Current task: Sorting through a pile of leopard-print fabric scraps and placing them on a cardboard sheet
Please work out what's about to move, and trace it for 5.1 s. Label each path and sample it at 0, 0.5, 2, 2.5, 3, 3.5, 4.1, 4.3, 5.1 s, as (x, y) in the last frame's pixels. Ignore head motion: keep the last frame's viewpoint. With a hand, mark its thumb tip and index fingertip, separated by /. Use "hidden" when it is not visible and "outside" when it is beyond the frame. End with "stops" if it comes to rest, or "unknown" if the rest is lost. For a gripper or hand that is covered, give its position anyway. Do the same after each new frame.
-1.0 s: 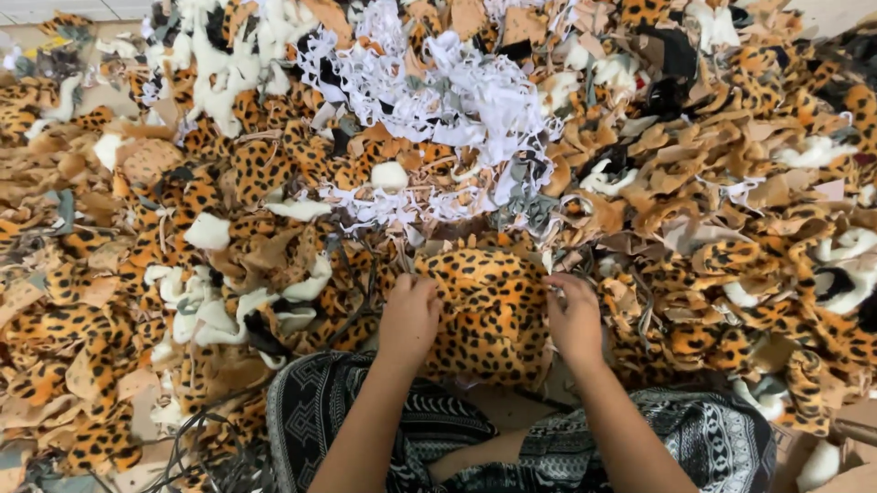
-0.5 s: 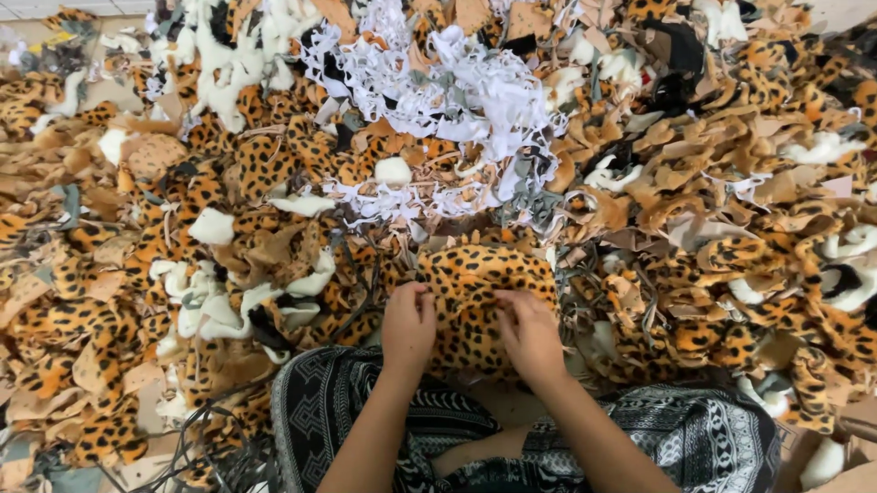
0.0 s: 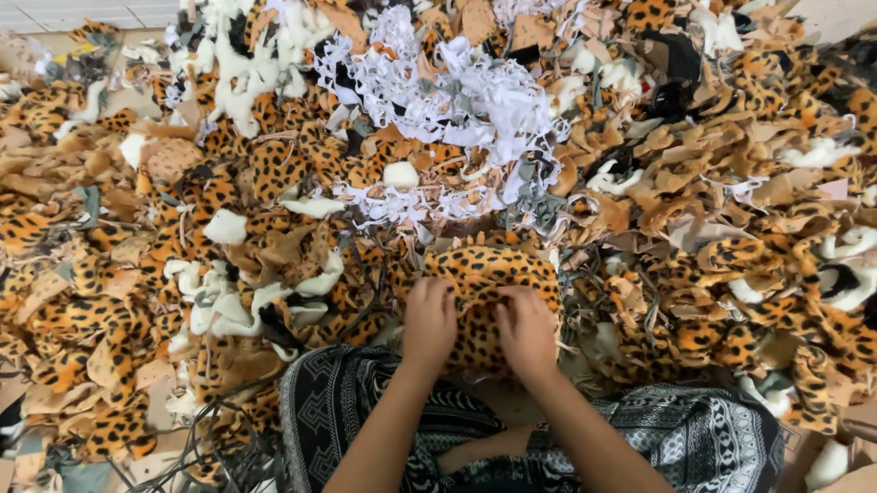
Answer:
square brown cardboard sheet: hidden hidden outside outside outside outside (483, 314) stops
left hand: (450, 289)/(451, 282) (481, 284)/(472, 255) outside/(780, 462) (791, 484)/(780, 470) outside (836, 406)/(828, 382) (429, 310)/(414, 285) (414, 306)/(400, 276) (413, 292)/(403, 277)
right hand: (497, 308)/(494, 295) (493, 295)/(511, 261) outside (850, 457)/(860, 446) outside outside (545, 330)/(551, 310) (531, 326)/(545, 311) (543, 316)/(567, 285)

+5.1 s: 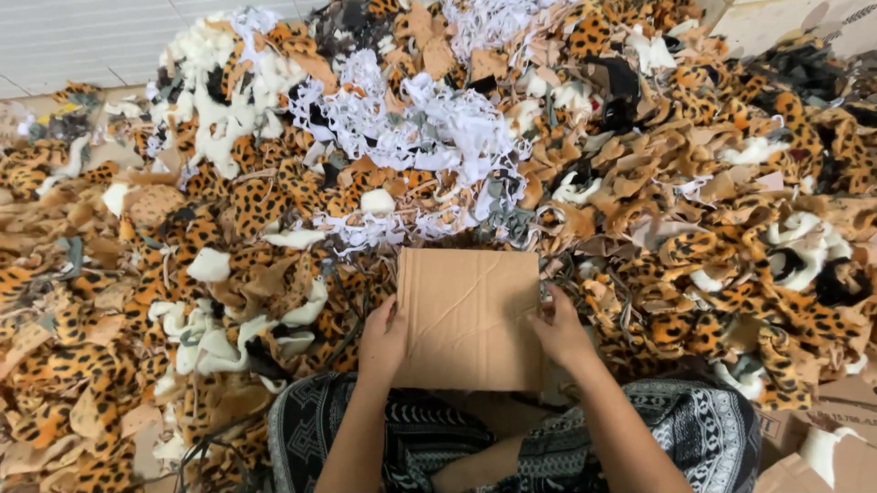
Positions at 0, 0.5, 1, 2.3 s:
square brown cardboard sheet: (469, 319) (465, 314) (457, 284) (457, 284)
left hand: (400, 307)/(390, 294) (467, 359)/(464, 290) (462, 342)/(464, 289) (256, 230)/(240, 243)
right hand: (527, 319)/(547, 288) (487, 356)/(472, 288) (489, 329)/(475, 296) (218, 218)/(248, 191)

